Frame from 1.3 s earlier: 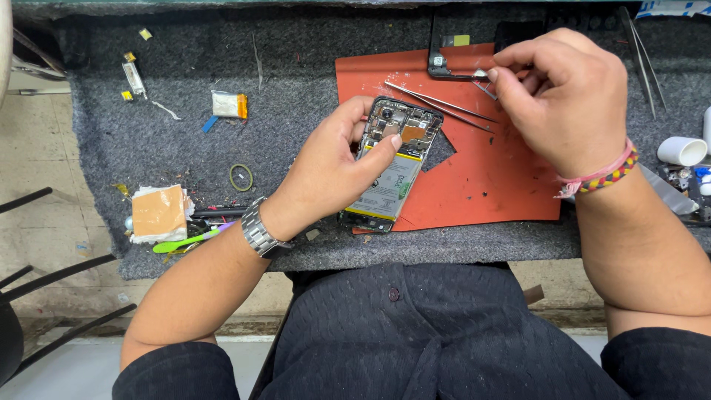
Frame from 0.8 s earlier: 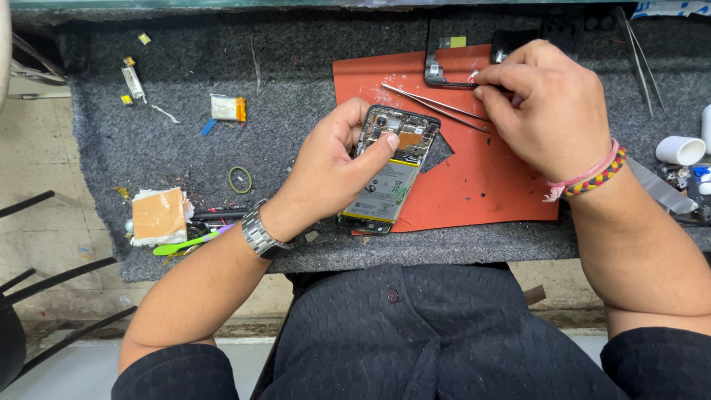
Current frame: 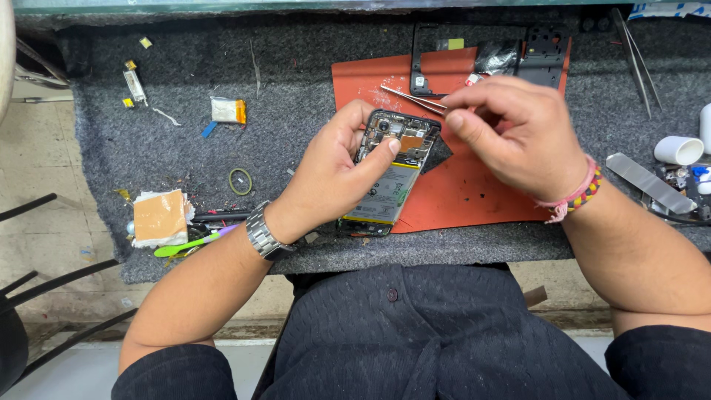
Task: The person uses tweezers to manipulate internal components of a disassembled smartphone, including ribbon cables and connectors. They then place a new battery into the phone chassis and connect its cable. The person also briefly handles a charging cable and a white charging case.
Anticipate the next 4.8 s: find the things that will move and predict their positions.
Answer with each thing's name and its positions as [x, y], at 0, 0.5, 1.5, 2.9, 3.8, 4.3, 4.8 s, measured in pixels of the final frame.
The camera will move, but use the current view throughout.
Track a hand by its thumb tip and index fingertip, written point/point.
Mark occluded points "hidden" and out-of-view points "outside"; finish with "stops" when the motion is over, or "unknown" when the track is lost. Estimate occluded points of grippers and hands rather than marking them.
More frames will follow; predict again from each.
opened smartphone with exposed battery: [389, 172] [390, 177] [386, 180] [385, 176] [373, 154] [371, 153] [366, 151]
black plastic phone mid-frame: [491, 59] [491, 59] [491, 59] [491, 59] [491, 53] [493, 59] [404, 132]
left hand: [396, 144]/[393, 132] [402, 153]/[396, 139] [398, 147]/[401, 138] [396, 147]/[388, 125] [373, 116]/[366, 94] stops
right hand: [452, 120]/[453, 109] [442, 140]/[435, 130] [437, 140]/[438, 128] [455, 108]/[461, 84] [466, 97]/[468, 94] [467, 105]/[475, 105] [442, 176]/[429, 173]

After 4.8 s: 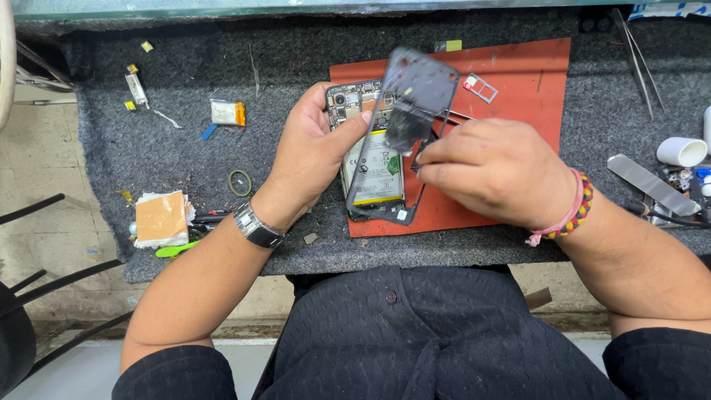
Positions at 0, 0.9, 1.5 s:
black plastic phone mid-frame: [402, 133] [379, 163] [378, 158]
left hand: [368, 116]/[363, 94] [337, 85]/[361, 75] [342, 93]/[353, 64]
right hand: [441, 178]/[428, 175] [426, 202]/[408, 195] [429, 176]/[413, 170]

